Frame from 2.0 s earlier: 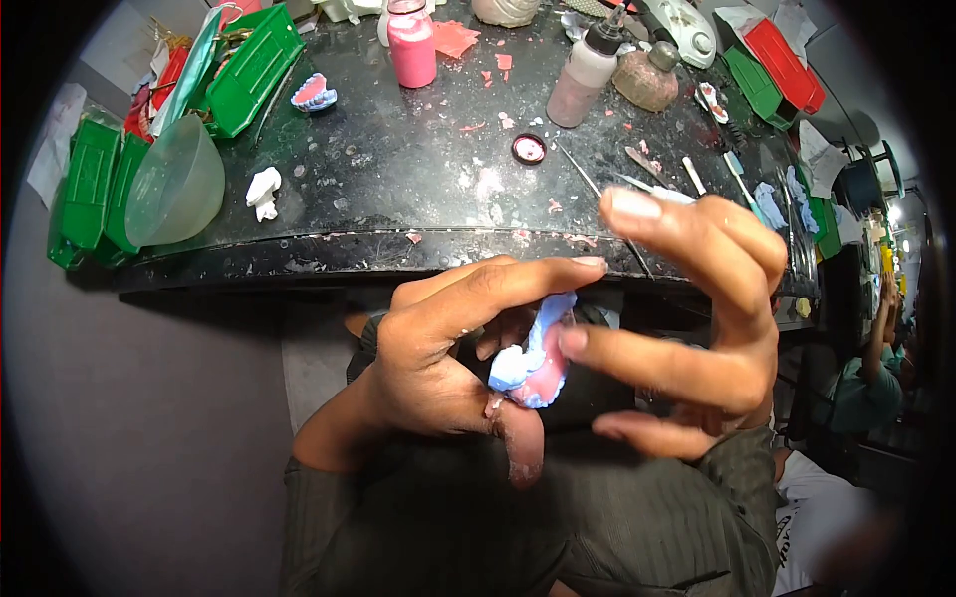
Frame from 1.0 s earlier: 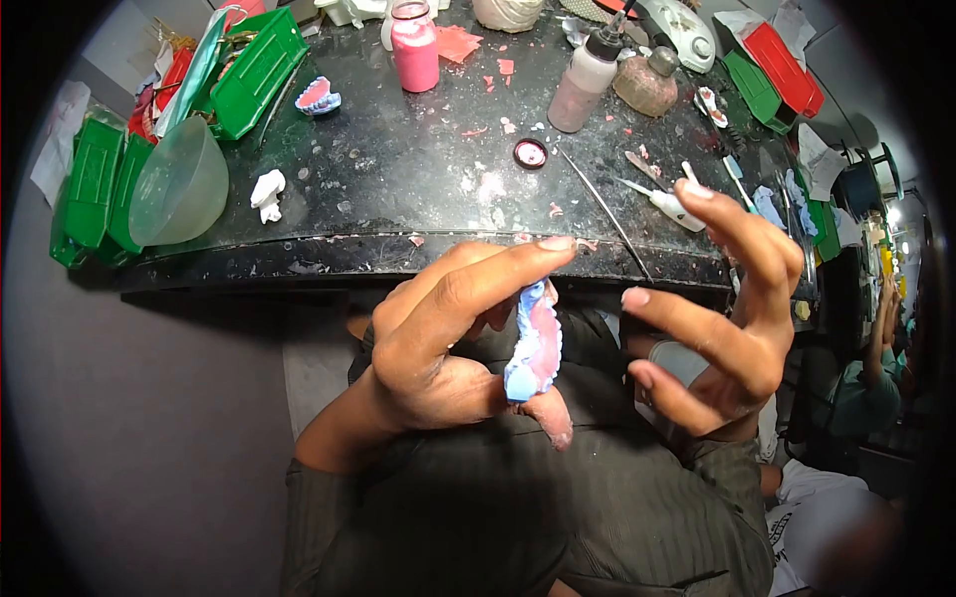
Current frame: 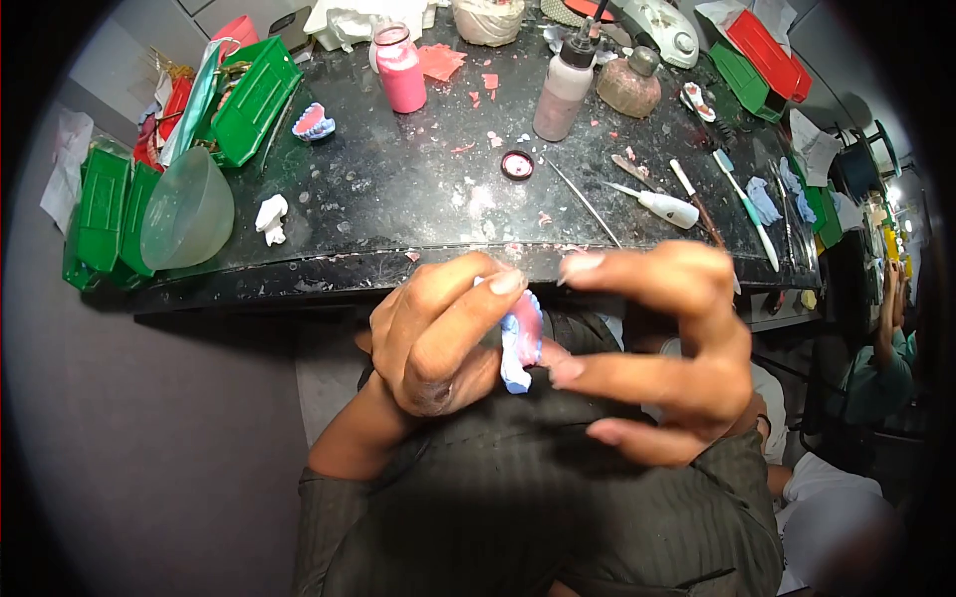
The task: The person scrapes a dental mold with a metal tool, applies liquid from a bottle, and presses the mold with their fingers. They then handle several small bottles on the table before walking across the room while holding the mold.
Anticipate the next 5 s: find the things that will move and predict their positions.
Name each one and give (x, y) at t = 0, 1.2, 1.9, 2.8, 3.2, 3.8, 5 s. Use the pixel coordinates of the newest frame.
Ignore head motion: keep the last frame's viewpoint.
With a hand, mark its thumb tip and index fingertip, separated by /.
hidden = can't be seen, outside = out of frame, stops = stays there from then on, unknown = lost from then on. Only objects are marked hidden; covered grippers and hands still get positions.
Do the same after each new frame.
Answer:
blue U-shaped lower dental mold: (520, 340) (451, 219) (427, 234) (439, 194) stops
left hand: (567, 340)/(508, 278) (509, 239)/(433, 190) (458, 270)/(396, 203) (318, 303)/(270, 267) (346, 380)/(327, 346) (369, 416)/(367, 402) (354, 387)/(356, 375)
right hand: (610, 430)/(578, 363) (690, 232)/(695, 203) (715, 246)/(722, 216) (710, 305)/(720, 276) (698, 397)/(715, 371) (632, 482)/(641, 466) (557, 440)/(561, 421)

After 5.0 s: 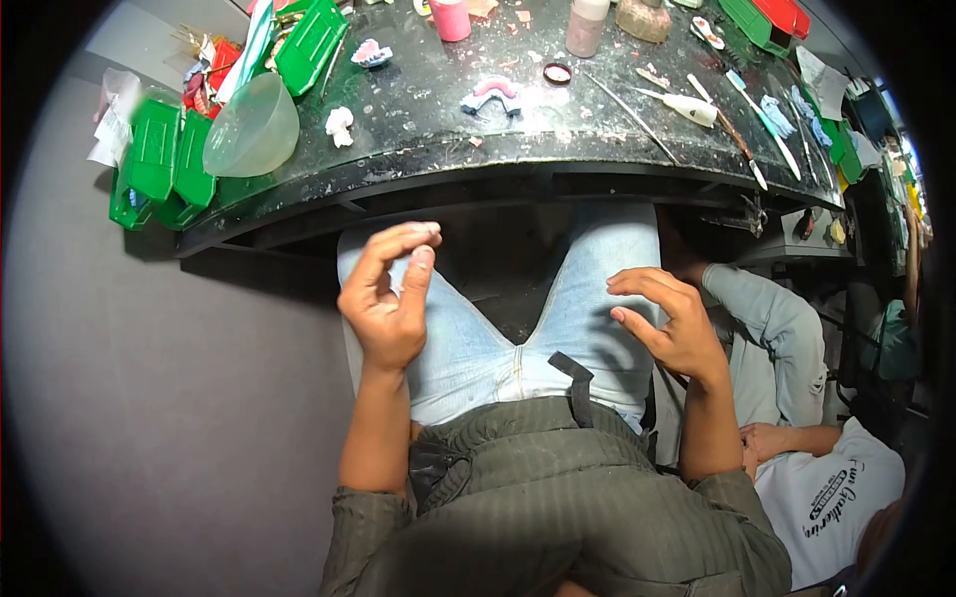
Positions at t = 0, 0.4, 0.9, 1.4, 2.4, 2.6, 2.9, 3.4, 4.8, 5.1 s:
pink powder bottle: (451, 18) (451, 18) (451, 18) (451, 18) (451, 18) (451, 18) (451, 18) (451, 18) (468, 14) (472, 14)
dark round bottle cap: (557, 73) (557, 73) (557, 73) (557, 73) (557, 73) (557, 73) (557, 73) (557, 73) outside outside
left hand: (424, 251)/(427, 237) (394, 70)/(387, 54) (459, 109)/(434, 63) (468, 129)/(428, 59) (462, 136)/(407, 68) (464, 137)/(406, 69) (471, 134)/(412, 62) (471, 129)/(428, 55) (485, 24)/outside (488, 24)/outside
right hand: (618, 316)/(620, 297) (545, 261)/(549, 262) (487, 235)/(489, 240) (380, 191)/(383, 195) (333, 186)/(335, 191) (341, 195)/(343, 200) (351, 202)/(353, 209) (512, 272)/(514, 278) outside outside

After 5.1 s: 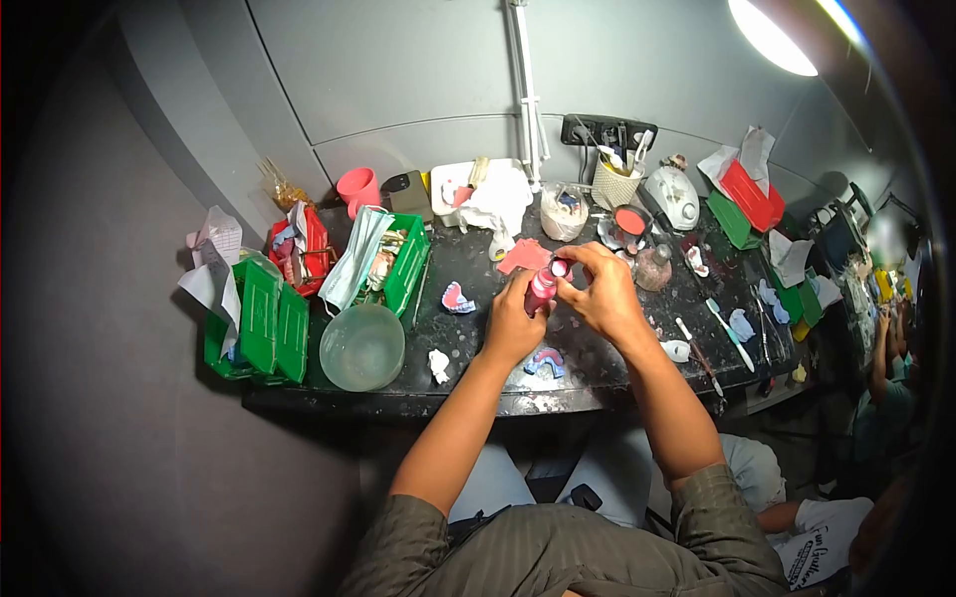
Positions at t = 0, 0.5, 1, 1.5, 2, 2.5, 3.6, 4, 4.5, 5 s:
pink powder bottle: (539, 291) (545, 290) (545, 291) (543, 292) (544, 294) (546, 291) (522, 275) stops
dark round bottle cap: (560, 269) (554, 271) (552, 274) (551, 273) (554, 276) hidden (521, 255) stops
left hand: (549, 303)/(540, 274) (543, 306)/(539, 274) (542, 307)/(539, 272) (545, 306)/(541, 273) (540, 309)/(539, 268) (537, 306)/(544, 271) (529, 289)/(514, 265) (530, 291)/(504, 253) (630, 304)/(628, 268) (633, 313)/(636, 289)
right hand: (559, 283)/(563, 255) (566, 287)/(552, 255) (577, 270)/(552, 249) (563, 281)/(548, 257) (562, 282)/(552, 266) (551, 293)/(552, 279) (572, 329)/(582, 300) (630, 272)/(640, 246) (634, 272)/(636, 257) (644, 291)/(658, 288)

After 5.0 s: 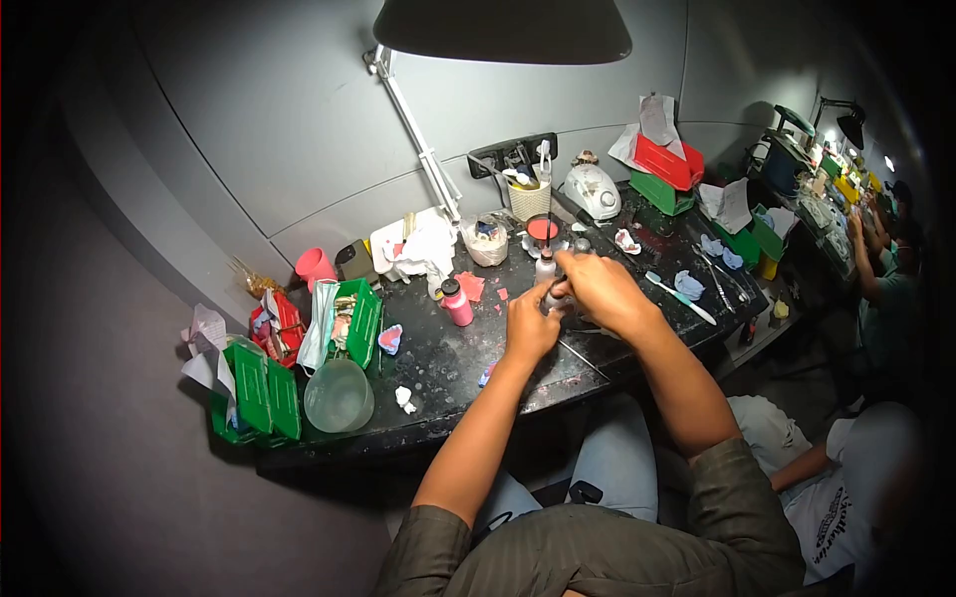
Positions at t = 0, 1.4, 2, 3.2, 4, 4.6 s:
blue upper dental mold with pink palate: (390, 340) (390, 340) hidden (544, 422) (529, 428) (479, 458)
translucent squeeze bottle with black nozzle: (556, 300) (525, 295) stops
left hand: (562, 308)/(558, 286) (460, 359)/(440, 341) (415, 343)/(394, 327) (546, 439)/(501, 369) (529, 417)/(523, 401) (481, 442)/(480, 434)
right hand: (554, 285)/(569, 279) (652, 403)/(663, 409) (648, 427)/(653, 433) (555, 432)/(547, 397) (531, 451)/(535, 412) (542, 482)/(546, 458)

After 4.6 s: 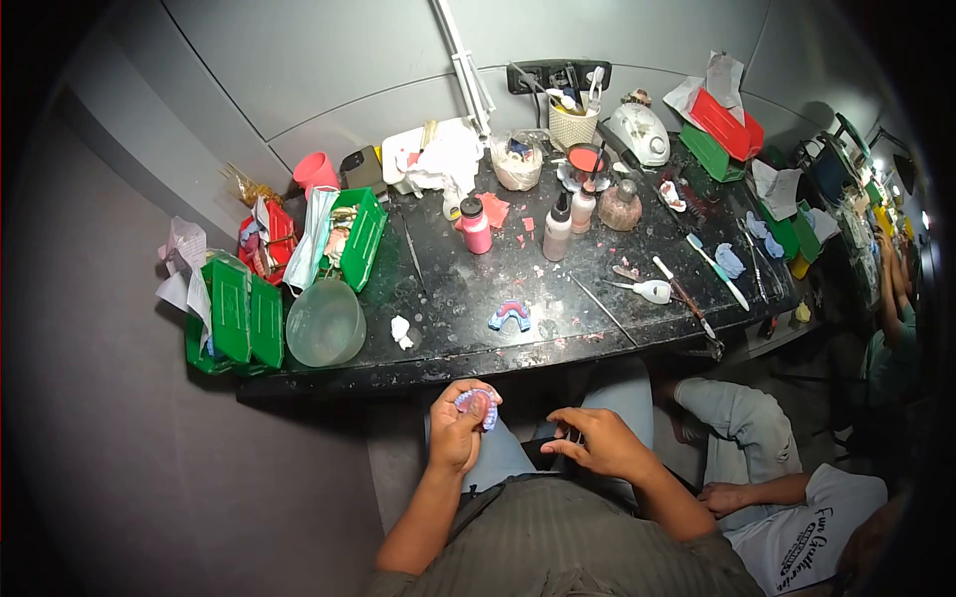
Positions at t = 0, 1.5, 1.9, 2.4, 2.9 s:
blue upper dental mold with pink palate: (476, 407) (194, 355) (145, 498) outside hidden
left hand: (484, 394)/(484, 384) (121, 362)/(125, 310) (84, 500)/(86, 470) unknown
right hand: (545, 450)/(552, 421) (192, 370)/(173, 385) (95, 383)/(89, 377) (145, 596)/(148, 595) unknown

